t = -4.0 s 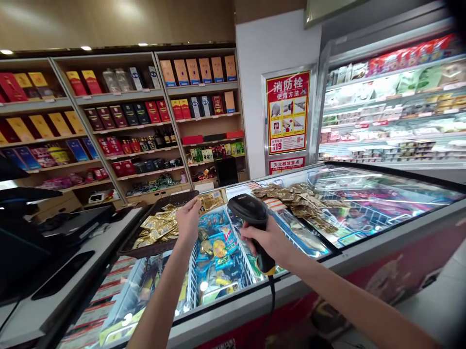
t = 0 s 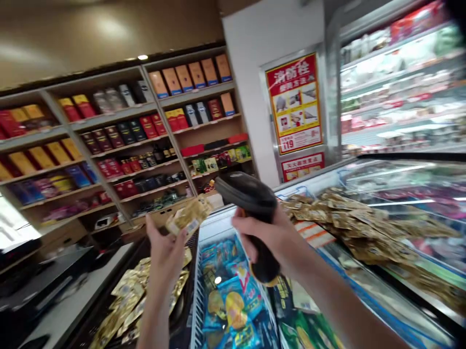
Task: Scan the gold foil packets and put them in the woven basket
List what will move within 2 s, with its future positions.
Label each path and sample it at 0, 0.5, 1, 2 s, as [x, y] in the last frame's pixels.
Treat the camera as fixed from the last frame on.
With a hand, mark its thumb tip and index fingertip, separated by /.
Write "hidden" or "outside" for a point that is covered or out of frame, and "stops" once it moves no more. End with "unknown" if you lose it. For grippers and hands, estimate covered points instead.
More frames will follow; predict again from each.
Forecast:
black handheld barcode scanner: [252, 211] [220, 275] [212, 288] [214, 271]
gold foil packet: [189, 216] [171, 225] [164, 224] [136, 229]
left hand: [181, 228]/[157, 215] [158, 225]/[165, 228] [150, 228]/[158, 227] [114, 243]/[113, 238]
right hand: [224, 222]/[236, 227] [189, 299]/[211, 295] [180, 314]/[204, 308] [183, 293]/[204, 296]

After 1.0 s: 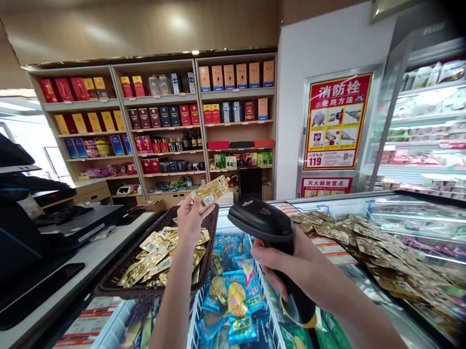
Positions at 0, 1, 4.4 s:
black handheld barcode scanner: [271, 240] [270, 230] [380, 304]
gold foil packet: [210, 193] [191, 189] hidden
left hand: [202, 192]/[203, 195] [175, 195]/[175, 191] unknown
right hand: [247, 248]/[258, 255] [246, 237]/[256, 248] outside/[314, 334]

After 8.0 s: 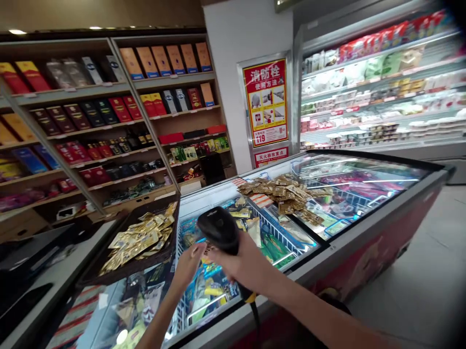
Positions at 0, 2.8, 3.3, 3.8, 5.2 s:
black handheld barcode scanner: [222, 238] [249, 204] [245, 203] [239, 218] [214, 240]
gold foil packet: hidden hidden hidden [213, 220] [137, 205]
right hand: [210, 258]/[217, 260] [248, 217]/[248, 207] [245, 212]/[244, 207] [230, 227]/[238, 234] [204, 257]/[212, 259]

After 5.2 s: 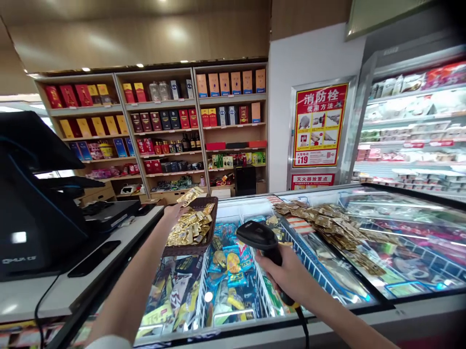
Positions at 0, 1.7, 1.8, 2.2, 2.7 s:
black handheld barcode scanner: [262, 246] hidden [329, 241] [318, 253] [275, 248]
gold foil packet: hidden hidden hidden [257, 238] [220, 223]
left hand: [185, 199]/[184, 204] [319, 220]/[316, 223] [307, 222]/[305, 225] [249, 236]/[251, 238] [213, 219]/[211, 221]

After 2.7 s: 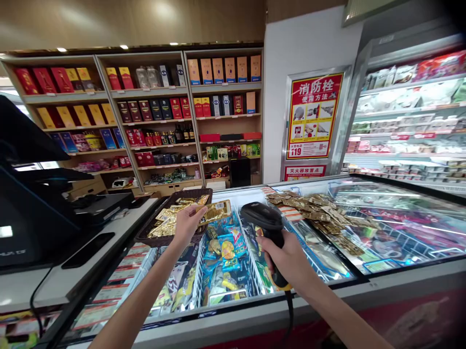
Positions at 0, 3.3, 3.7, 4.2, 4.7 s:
black handheld barcode scanner: [267, 231] [314, 256] [304, 244] [256, 233] [259, 241]
gold foil packet: hidden [271, 227] [227, 221] [213, 202] [213, 221]
left hand: [208, 207]/[206, 209] [264, 235]/[267, 229] [223, 224]/[218, 218] [203, 208]/[202, 210] [203, 222]/[200, 225]
right hand: [255, 236]/[259, 240] [309, 259]/[308, 272] [291, 245]/[289, 253] [245, 240]/[248, 246] [245, 244]/[248, 249]

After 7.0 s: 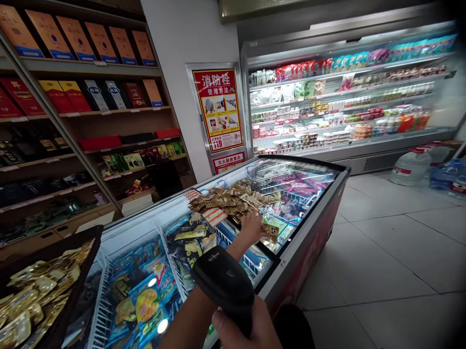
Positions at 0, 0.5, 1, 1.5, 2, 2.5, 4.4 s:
black handheld barcode scanner: hidden [217, 321] outside outside outside outside [242, 301]
gold foil packet: hidden [211, 234] [108, 286] [67, 312] [79, 309] outside hidden
left hand: [271, 238]/[265, 225] [216, 238]/[204, 231] [99, 304]/[89, 293] [38, 336]/[38, 324] [60, 326]/[47, 330] outside [225, 226]/[224, 231]

